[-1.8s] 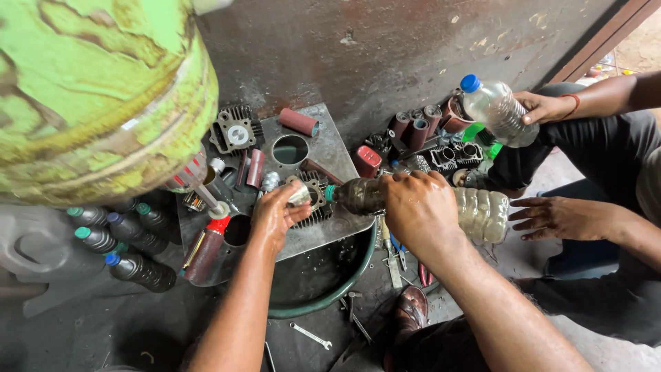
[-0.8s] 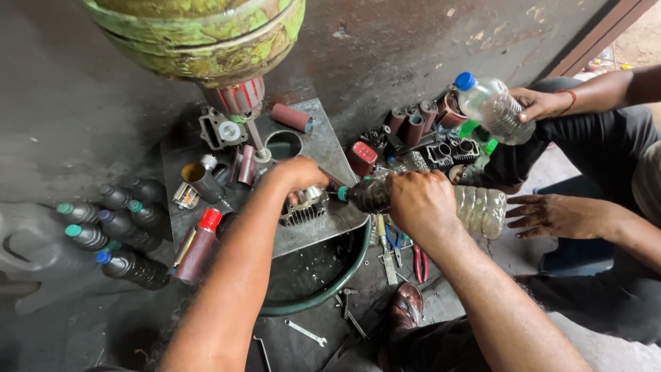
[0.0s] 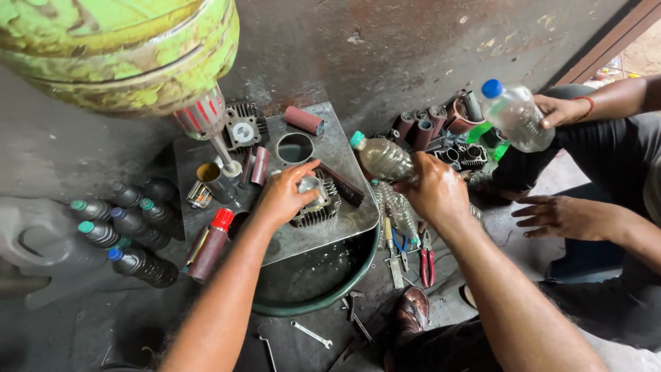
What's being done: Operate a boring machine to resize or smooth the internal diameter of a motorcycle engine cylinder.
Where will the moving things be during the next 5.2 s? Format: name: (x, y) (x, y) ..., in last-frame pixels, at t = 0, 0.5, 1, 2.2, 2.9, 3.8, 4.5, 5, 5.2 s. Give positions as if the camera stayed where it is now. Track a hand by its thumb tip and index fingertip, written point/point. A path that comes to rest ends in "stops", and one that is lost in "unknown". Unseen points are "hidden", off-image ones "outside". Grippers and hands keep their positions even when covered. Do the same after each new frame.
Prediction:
clear teal-capped bottle of murky liquid: (413, 176) (397, 144) (336, 98) (325, 122) stops
long dark brown sandpaper roll: (342, 184) (342, 184) (342, 184) (320, 178) (297, 160) (281, 180) (268, 182) hidden hidden
left hand: (317, 190)/(319, 163) (320, 195)/(315, 154) (315, 202)/(309, 167) (315, 193)/(309, 177) (309, 206)/(299, 175) (337, 200)/(319, 183) (339, 203)/(321, 184) (334, 195)/(322, 176) (337, 179)/(329, 164)
right hand: (395, 188)/(416, 169) (392, 175)/(413, 153) (341, 130)/(355, 107) (339, 193)/(357, 185) (350, 197)/(353, 162) (296, 104)/(293, 78) (313, 133)/(317, 96) (338, 157)/(339, 139) (346, 193)/(347, 164)

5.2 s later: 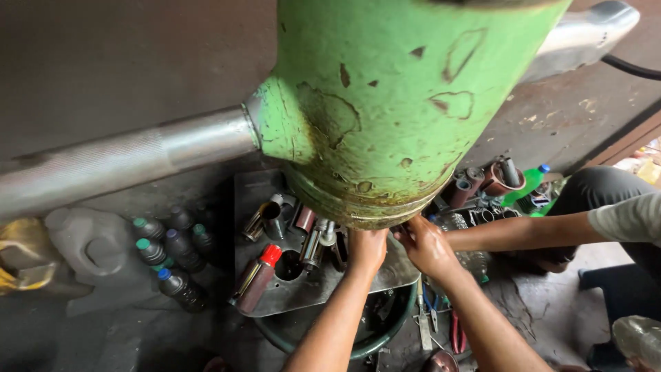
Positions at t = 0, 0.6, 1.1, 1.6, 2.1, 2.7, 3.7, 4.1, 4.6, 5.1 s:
small silver piston: hidden (423, 231) (409, 222) stops
red-topped honing tool with abrasive sleeve: (257, 279) (268, 275) (346, 268) (358, 290) (373, 315) (372, 314) (359, 227) (367, 220) (355, 225) (357, 227)
left hand: (389, 223)/(384, 208) (283, 290)/(255, 264) (353, 276)/(336, 268) (355, 293)/(361, 271) (391, 338)/(383, 303) (391, 332)/(382, 309) (375, 239)/(360, 215) (370, 240)/(360, 209) (369, 237)/(360, 217) (368, 248)/(362, 229)
right hand: (397, 238)/(402, 211) (403, 247)/(417, 227) (354, 293)/(354, 262) (378, 286)/(379, 276) (359, 282)/(372, 279) (358, 279)/(370, 272) (413, 211)/(425, 182) (398, 217)/(410, 186) (357, 218)/(362, 206) (354, 230)/(370, 218)

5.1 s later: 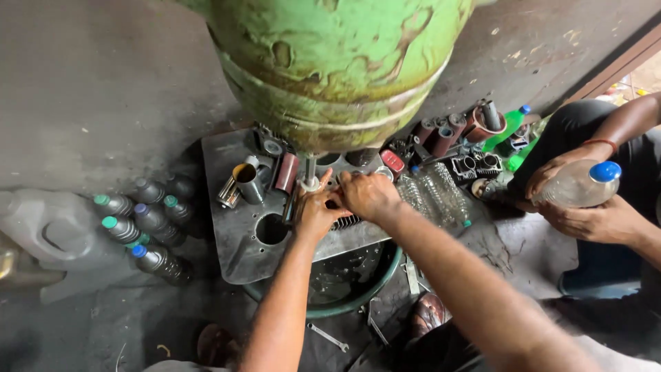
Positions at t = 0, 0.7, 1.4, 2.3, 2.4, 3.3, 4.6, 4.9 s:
green two-handled boring drill: (336, 62) (336, 62) (406, 4) (362, 34) (356, 36) outside (383, 21) (381, 29)
red-topped honing tool with abrasive sleeve: (336, 196) hidden hidden hidden hidden (349, 202) (345, 210) (344, 208)
left hand: (351, 217)/(341, 199) (302, 176)/(275, 147) (377, 128)/(332, 83) (360, 128)/(341, 109) (355, 123)/(334, 113) (262, 18)/(246, 11) (256, 78)/(255, 76) (256, 82)/(256, 83)
right hand: (333, 201)/(347, 186) (368, 214)/(371, 205) (370, 195)/(361, 189) (437, 88)/outside (426, 92)/outside (457, 95)/outside (466, 65)/(473, 33) (462, 71)/(469, 41)

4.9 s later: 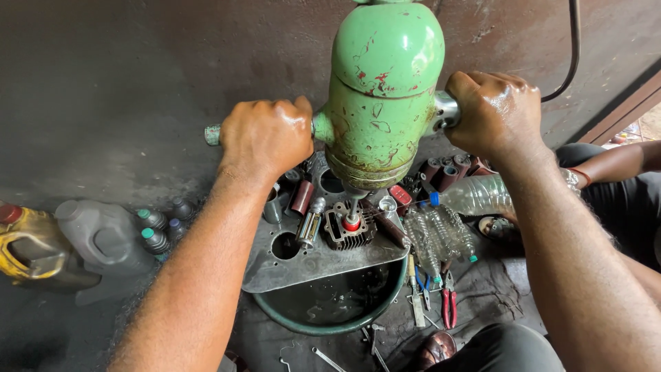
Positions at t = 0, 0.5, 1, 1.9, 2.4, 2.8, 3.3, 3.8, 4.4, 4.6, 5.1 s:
green two-handled boring drill: (382, 95) (379, 108) (378, 118) (381, 96) (380, 87) (387, 87) (379, 94) (377, 101) (378, 105) (380, 106) (382, 114)
left hand: (292, 122)/(291, 123) (294, 132)/(293, 133) (299, 143)/(300, 139) (287, 130)/(284, 129) (286, 118)/(279, 105) (292, 106)/(281, 98) (288, 115)/(276, 100) (292, 130)/(280, 117) (296, 138)/(285, 125) (296, 139)/(285, 130) (294, 145)/(293, 146)
right hand: (455, 120)/(460, 98) (456, 126)/(455, 106) (448, 129)/(447, 112) (461, 110)/(455, 82) (469, 97)/(461, 59) (477, 92)/(469, 50) (476, 100)/(471, 73) (460, 108)/(462, 85) (456, 115)/(457, 94) (450, 126)/(457, 101) (439, 129)/(447, 103)

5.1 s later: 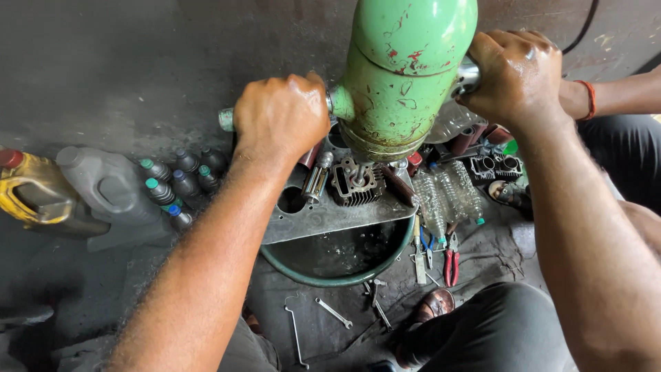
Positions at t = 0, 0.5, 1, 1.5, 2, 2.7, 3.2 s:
green two-handled boring drill: (403, 67) (407, 59) (413, 50) (422, 41) (416, 51) (405, 62) (397, 70)
left hand: (305, 98)/(304, 100) (303, 88)/(298, 94) (296, 62)/(290, 59) (304, 38)/(300, 28) (298, 56)/(293, 51) (298, 81)/(292, 72) (295, 94)/(290, 84)
right hand: (464, 89)/(476, 58) (475, 77)/(484, 31) (497, 68)/(512, 16) (519, 31)/(535, 4) (519, 38)/(534, 15) (496, 74)/(493, 24) (476, 84)/(481, 45)

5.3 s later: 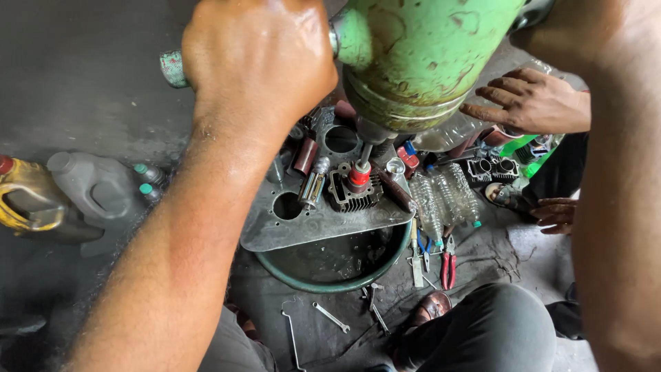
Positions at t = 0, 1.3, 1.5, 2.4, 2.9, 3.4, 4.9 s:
green two-handled boring drill: (423, 46) (402, 66) (402, 68) (411, 61) (419, 51) (423, 48) (411, 72)
left hand: (302, 35)/(299, 25) (296, 88)/(289, 75) (297, 90)/(293, 80) (300, 80)/(292, 74) (290, 54)/(289, 40) (289, 27)/(289, 19) (294, 93)/(296, 101)

